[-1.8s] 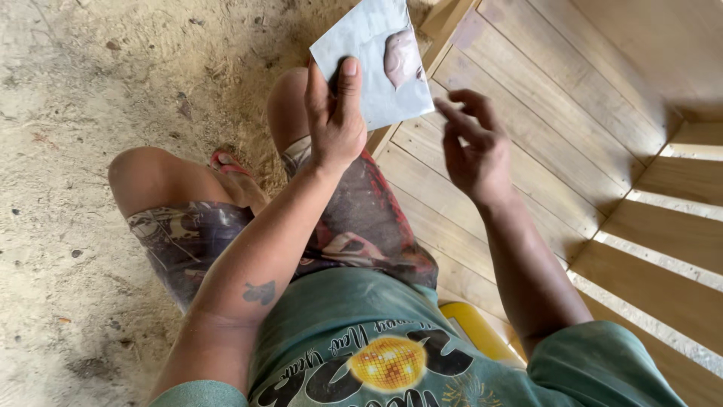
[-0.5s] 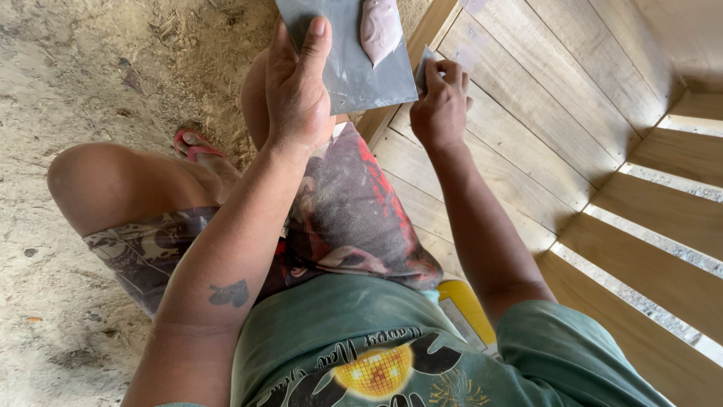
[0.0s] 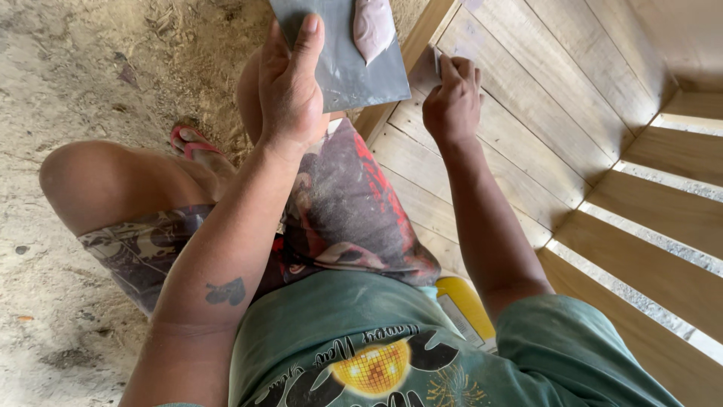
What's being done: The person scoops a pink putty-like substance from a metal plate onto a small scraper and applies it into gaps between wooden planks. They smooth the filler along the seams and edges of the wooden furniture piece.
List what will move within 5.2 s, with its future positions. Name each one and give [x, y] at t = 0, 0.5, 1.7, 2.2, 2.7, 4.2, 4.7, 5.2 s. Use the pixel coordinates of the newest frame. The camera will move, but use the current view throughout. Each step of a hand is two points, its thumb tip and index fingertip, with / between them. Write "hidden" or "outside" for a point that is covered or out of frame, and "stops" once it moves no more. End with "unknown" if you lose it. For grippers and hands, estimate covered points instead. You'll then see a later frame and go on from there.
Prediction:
large metal plate with pink putty: [346, 47] [344, 45] [360, 67] [451, 232] [394, 240] [331, 91] [331, 100] [331, 103]
small metal scraper: [437, 63] [424, 77] [461, 117] [588, 235] [530, 242] [427, 127] [406, 144] [415, 123]
left hand: [307, 27]/[318, 5] [308, 24]/outside [329, 77]/[334, 46] [409, 231]/[426, 198] [362, 239]/[373, 209] [297, 83]/[307, 63] [297, 94]/[309, 75] [294, 92]/[303, 62]
right hand: [446, 90]/[441, 58] [426, 102]/[423, 68] [457, 136]/[444, 120] [626, 230]/[613, 176] [517, 243]/[514, 220] [428, 133]/[421, 122] [408, 157]/[403, 137] [421, 133]/[413, 125]

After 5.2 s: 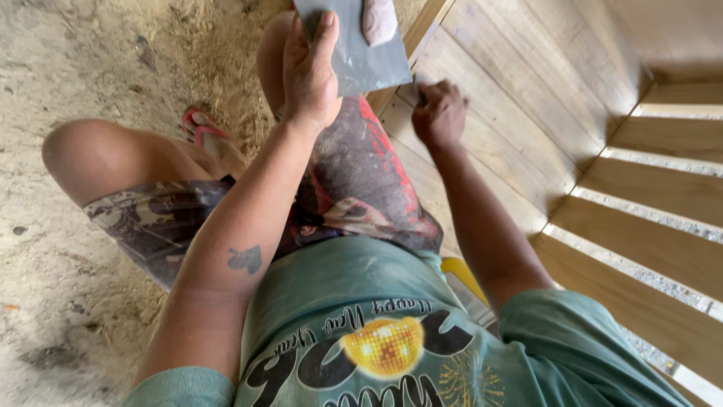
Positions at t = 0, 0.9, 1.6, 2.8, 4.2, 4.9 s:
large metal plate with pink putty: [355, 34] [359, 78] outside [194, 37] [186, 62] [189, 56]
small metal scraper: [421, 89] [477, 142] [409, 110] [375, 118] [414, 135] [407, 118]
left hand: [325, 17]/outside [325, 81]/[329, 55] outside [129, 5]/outside [110, 28]/[119, 17] [119, 19]/[127, 14]
right hand: [427, 98]/[419, 92] [475, 169]/[454, 146] [419, 112]/[407, 98] [375, 127]/[374, 111] [403, 127]/[400, 130] [410, 117]/[403, 110]

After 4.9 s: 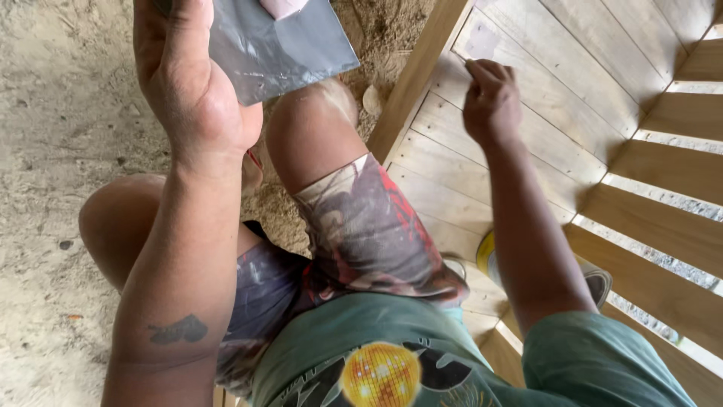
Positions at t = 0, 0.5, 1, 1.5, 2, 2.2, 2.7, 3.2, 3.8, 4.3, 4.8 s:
large metal plate with pink putty: [265, 32] [440, 96] [484, 125] [456, 103] outside outside outside outside outside outside [221, 33]
small metal scraper: [471, 68] [576, 114] [700, 226] [530, 146] [447, 52] [450, 44] [447, 47] [430, 83] [472, 65] [459, 98] [482, 88]
left hand: outside [404, 94]/[411, 93] [462, 132]/[449, 131] [437, 114]/[424, 78] outside outside outside outside outside outside outside/[159, 16]
right hand: [475, 66]/[467, 58] [565, 147]/[586, 105] [642, 234]/[659, 243] [538, 160]/[526, 141] [442, 63]/[446, 66] [440, 65]/[441, 59] [432, 63]/[443, 50] [444, 62]/[457, 56] [487, 72]/[476, 57] [461, 97]/[443, 92] [469, 98]/[460, 99]

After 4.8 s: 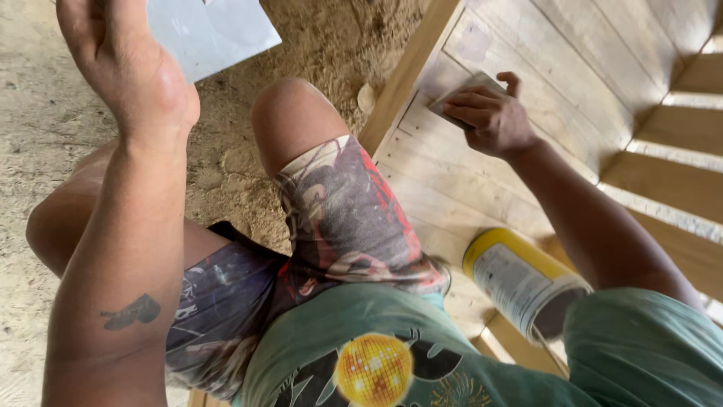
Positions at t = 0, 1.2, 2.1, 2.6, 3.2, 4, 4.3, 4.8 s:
large metal plate with pink putty: [198, 20] [467, 128] [227, 63] [231, 74] [227, 75] [235, 74] [232, 79] [380, 122]
small metal scraper: [468, 99] [613, 179] [446, 84] [428, 95] [438, 77] [416, 111] [453, 93] [526, 130]
left hand: outside [443, 147]/[435, 115] [189, 81]/[172, 49] [189, 86]/[180, 55] [184, 85]/[173, 51] [193, 81]/[187, 54] [189, 87]/[186, 59] [351, 147]/[359, 125]
right hand: [455, 109]/[446, 109] [598, 187]/[590, 173] [470, 94]/[457, 71] [431, 112]/[427, 86] [448, 94]/[437, 76] [424, 138]/[416, 108] [458, 107]/[447, 87] [519, 168]/[510, 145]

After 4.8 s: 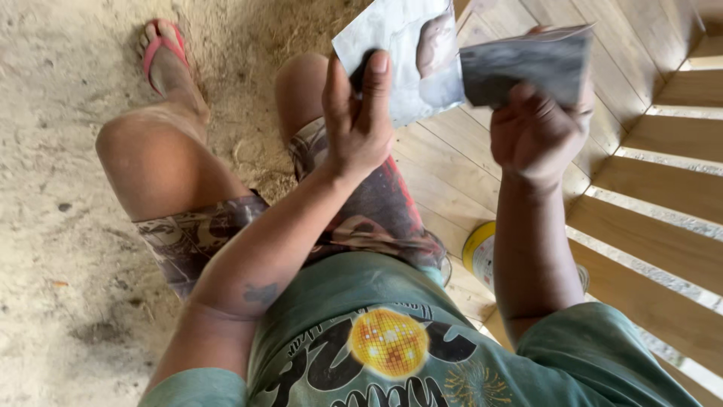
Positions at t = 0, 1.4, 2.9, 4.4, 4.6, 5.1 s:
large metal plate with pink putty: [404, 54] [352, 143] [322, 86] [210, 76] [209, 71] [217, 87]
small metal scraper: [525, 68] [510, 160] [463, 117] [446, 134] [426, 122] [423, 140]
left hand: [380, 72]/[385, 62] [315, 165]/[312, 137] [291, 93]/[283, 69] [171, 84]/[154, 52] [167, 80]/[158, 50] [179, 102]/[168, 74]
right hand: [518, 106]/[512, 79] [524, 177]/[516, 180] [475, 125]/[458, 112] [441, 143]/[429, 126] [437, 134]/[425, 118] [434, 150]/[420, 135]

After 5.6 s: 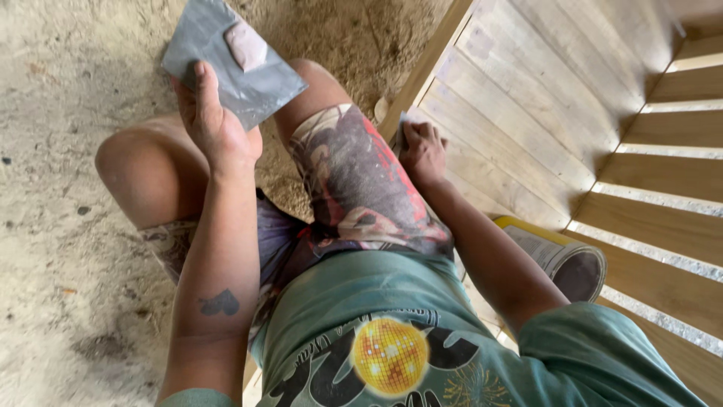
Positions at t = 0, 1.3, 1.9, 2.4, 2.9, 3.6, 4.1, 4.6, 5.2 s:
large metal plate with pink putty: [229, 61] outside [564, 32] outside [495, 0] [514, 34] [516, 28] [513, 27] [524, 8]
small metal scraper: [406, 131] [478, 15] [462, 122] [538, 53] [432, 27] [420, 97] [411, 93] [415, 92] [422, 92]
left hand: [194, 71]/[184, 47] outside [580, 3]/[561, 27] outside outside [536, 11]/[536, 24] [538, 11]/[540, 21] [537, 6]/[542, 14] outside
right hand: [404, 137]/[403, 123] [476, 19]/[476, 10] [480, 103]/[471, 121] [526, 55]/[545, 33] [428, 44]/[436, 30] [405, 86]/[426, 86] [400, 86]/[416, 85] [408, 86]/[420, 98] [422, 89]/[417, 96]

